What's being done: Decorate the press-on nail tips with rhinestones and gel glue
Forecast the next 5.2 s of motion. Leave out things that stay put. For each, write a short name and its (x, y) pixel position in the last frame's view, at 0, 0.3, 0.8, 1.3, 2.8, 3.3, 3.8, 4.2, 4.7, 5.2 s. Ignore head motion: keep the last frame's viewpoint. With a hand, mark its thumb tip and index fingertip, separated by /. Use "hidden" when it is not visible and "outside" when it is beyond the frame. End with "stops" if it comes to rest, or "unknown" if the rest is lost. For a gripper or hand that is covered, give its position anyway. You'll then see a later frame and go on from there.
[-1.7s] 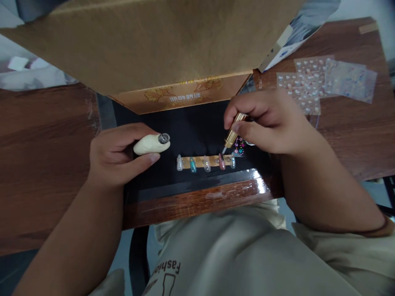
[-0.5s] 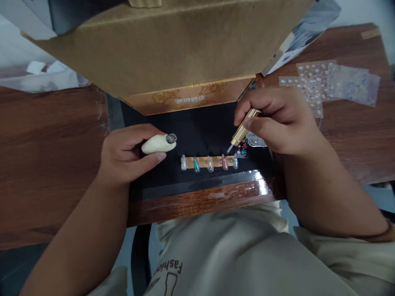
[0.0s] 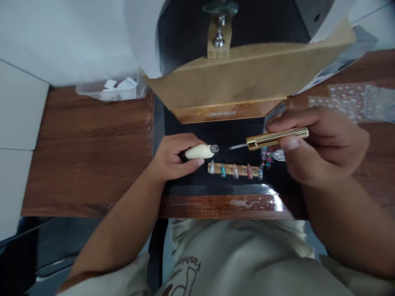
gold brush cap: (268, 141) (261, 141) (269, 136) (297, 149) (286, 149) (285, 150) (280, 151) (284, 151) (293, 156) (311, 170)
left hand: (207, 161)/(206, 153) (208, 163)/(209, 155) (207, 161)/(209, 154) (204, 157)/(207, 148) (204, 158)/(205, 145) (204, 158)/(205, 145) (203, 158)/(203, 144) stops

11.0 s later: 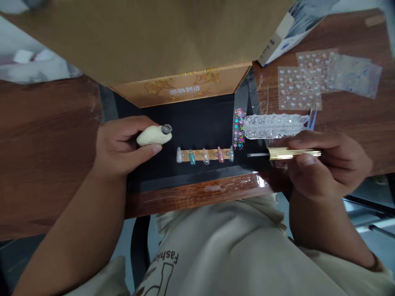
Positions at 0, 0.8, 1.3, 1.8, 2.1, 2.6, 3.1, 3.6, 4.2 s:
gold brush cap: (294, 154) (196, 115) (205, 110) (262, 124) (252, 128) (255, 121) (257, 119) (257, 120) (252, 118)
left hand: (163, 148)/(162, 133) (165, 151)/(165, 143) (166, 153)/(166, 143) (165, 148)/(166, 138) (163, 149)/(165, 134) (168, 147)/(166, 132) (168, 148)/(166, 131) (164, 148)/(162, 130) (165, 150)/(161, 132)
right hand: (305, 155)/(300, 143) (192, 117)/(192, 117) (201, 107)/(202, 113) (255, 116)/(257, 126) (246, 122)/(248, 128) (247, 111)/(249, 119) (250, 108)/(250, 114) (249, 110)/(245, 117) (245, 106)/(242, 113)

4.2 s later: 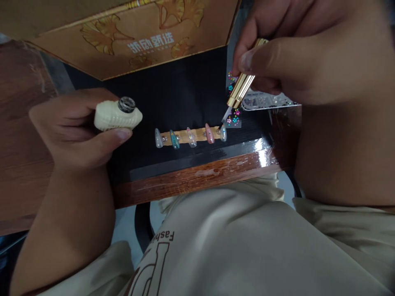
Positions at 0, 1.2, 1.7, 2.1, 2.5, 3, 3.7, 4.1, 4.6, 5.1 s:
gold brush cap: (246, 77) (252, 71) (251, 73) (251, 73) (259, 65) (251, 76) (253, 72) (244, 78) (248, 77) (244, 78)
right hand: (236, 59)/(230, 69) (245, 55)/(239, 65) (245, 64)/(240, 68) (245, 56)/(240, 66) (251, 45)/(253, 61) (243, 61)/(240, 72) (244, 55)/(243, 67) (240, 68)/(239, 75) (243, 59)/(239, 72) (241, 67)/(238, 74)

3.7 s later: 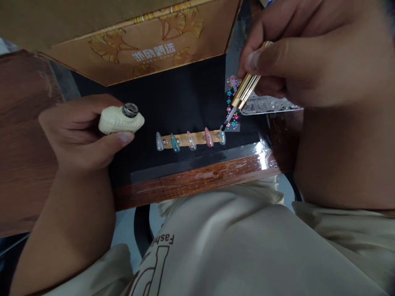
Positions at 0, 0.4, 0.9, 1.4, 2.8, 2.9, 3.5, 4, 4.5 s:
gold brush cap: (251, 79) (242, 84) (245, 84) (241, 85) (249, 81) (250, 80) (245, 85) (251, 79) (248, 81)
right hand: (241, 64)/(241, 75) (238, 75)/(237, 82) (240, 67)/(237, 79) (239, 74)/(236, 81) (241, 66)/(240, 76) (242, 65)/(241, 74) (239, 69)/(234, 80) (242, 62)/(241, 73) (241, 67)/(237, 76)

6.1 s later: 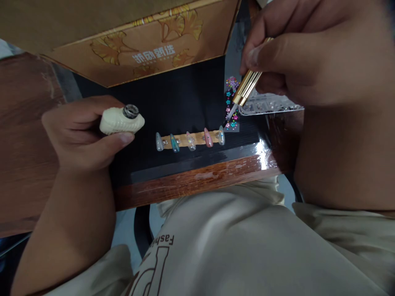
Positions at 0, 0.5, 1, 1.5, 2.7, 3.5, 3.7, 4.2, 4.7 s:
gold brush cap: (251, 76) (244, 85) (251, 79) (251, 78) (256, 70) (250, 79) (261, 64) hidden hidden
left hand: (139, 138)/(129, 114) (137, 138)/(128, 113) (138, 138)/(128, 114) (141, 137)/(131, 114) (139, 141)/(132, 119) (136, 139)/(131, 120) (136, 138)/(132, 120) (133, 132)/(137, 116) (133, 135)/(136, 120)
right hand: (242, 60)/(240, 73) (239, 73)/(236, 81) (244, 58)/(240, 74) (242, 57)/(240, 72) (247, 56)/(251, 66) (246, 61)/(248, 69) (261, 41)/(263, 50) unknown

